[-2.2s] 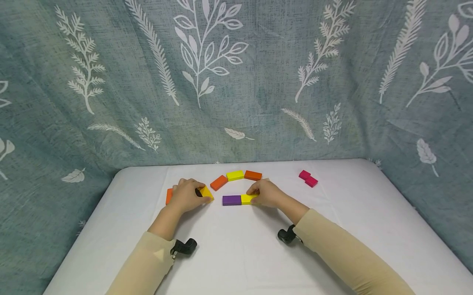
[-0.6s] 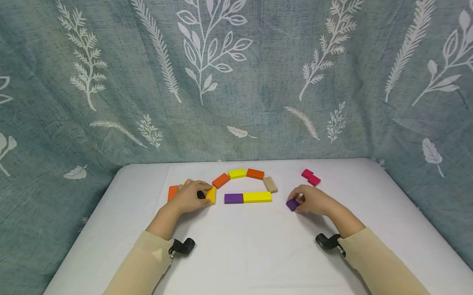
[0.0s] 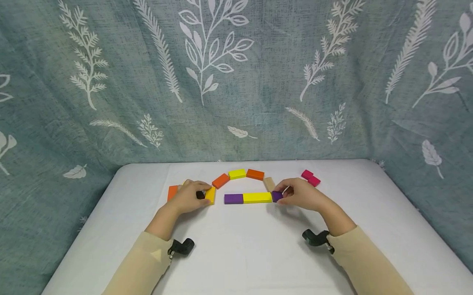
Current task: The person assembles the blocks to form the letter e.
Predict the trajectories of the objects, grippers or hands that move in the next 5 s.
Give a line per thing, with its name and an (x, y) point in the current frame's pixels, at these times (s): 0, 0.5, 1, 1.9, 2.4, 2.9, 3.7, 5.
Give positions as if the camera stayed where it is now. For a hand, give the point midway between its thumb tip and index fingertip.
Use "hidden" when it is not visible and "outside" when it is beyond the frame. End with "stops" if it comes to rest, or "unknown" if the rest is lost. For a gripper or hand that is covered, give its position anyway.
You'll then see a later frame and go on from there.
small purple square block: (277, 197) (240, 188) (224, 191) (220, 198) stops
left hand: (218, 193) (218, 192) (217, 193) (218, 193) (218, 192) (219, 193) (219, 193) (207, 191)
right hand: (280, 196) (245, 188) (230, 190) (225, 197) stops

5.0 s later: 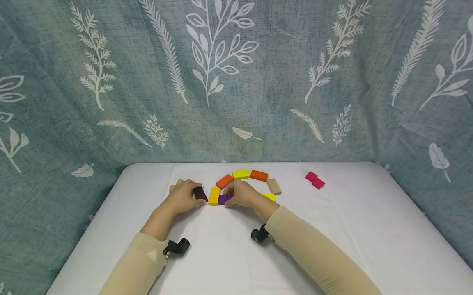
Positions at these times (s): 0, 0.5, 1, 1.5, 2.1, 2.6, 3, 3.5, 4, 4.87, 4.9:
dark brown block: (200, 194) (199, 203) (202, 211) (209, 217) (213, 217) stops
left hand: (211, 191) (210, 200) (212, 209) (219, 215) (219, 214) (221, 212) (221, 212) (221, 212) (221, 212) (200, 186) (199, 185)

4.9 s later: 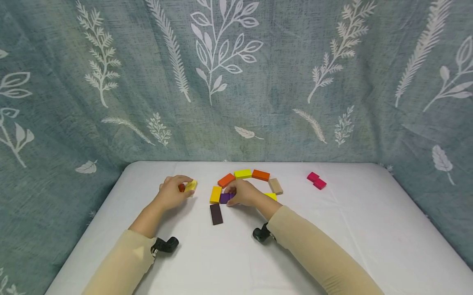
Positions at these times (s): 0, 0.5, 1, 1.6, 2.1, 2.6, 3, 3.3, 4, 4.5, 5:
pale yellow block: (191, 187) (191, 188) (193, 193) (194, 202) (194, 216) (203, 233) (214, 237) (220, 237) (225, 234) stops
left hand: (201, 184) (198, 185) (201, 190) (204, 199) (200, 213) (210, 230) (219, 234) (226, 234) (230, 233) stops
right hand: (232, 198) (232, 198) (235, 195) (247, 197) stops

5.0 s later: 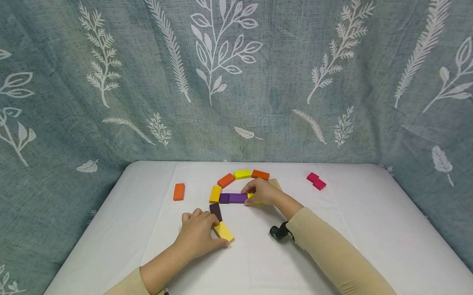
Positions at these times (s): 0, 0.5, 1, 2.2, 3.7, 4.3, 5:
orange block: (179, 192) (179, 192) (179, 192) (179, 195) (215, 227) (238, 229) (247, 233)
left hand: (230, 232) (213, 207) (195, 189) (187, 192) (223, 225) (245, 227) (253, 229)
right hand: (248, 197) (248, 197) (252, 195) (273, 196) stops

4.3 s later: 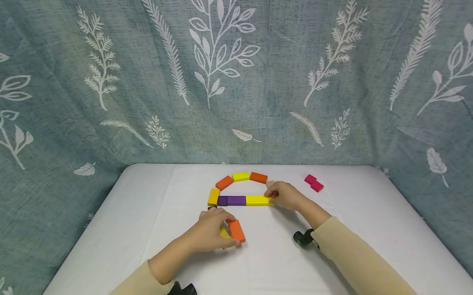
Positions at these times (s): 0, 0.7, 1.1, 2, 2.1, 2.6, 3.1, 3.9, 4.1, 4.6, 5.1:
orange block: (236, 231) (245, 235) (246, 241) (247, 247) (247, 248) (244, 248) (244, 249) (244, 248) (244, 248) (244, 248) hidden
left hand: (243, 229) (252, 231) (250, 232) (250, 243) (249, 245) stops
right hand: (271, 198) (271, 198) (271, 198) (271, 198) (271, 197) (271, 197) (271, 198) (287, 187) (297, 184) (316, 185) (318, 185)

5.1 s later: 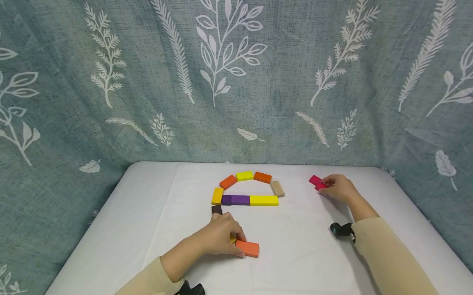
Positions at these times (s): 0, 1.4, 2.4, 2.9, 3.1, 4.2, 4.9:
small crimson square block: (321, 186) (288, 231) (275, 245) (267, 249) stops
right hand: (322, 186) (290, 230) (279, 244) (270, 247) (270, 247) (284, 216) (315, 176)

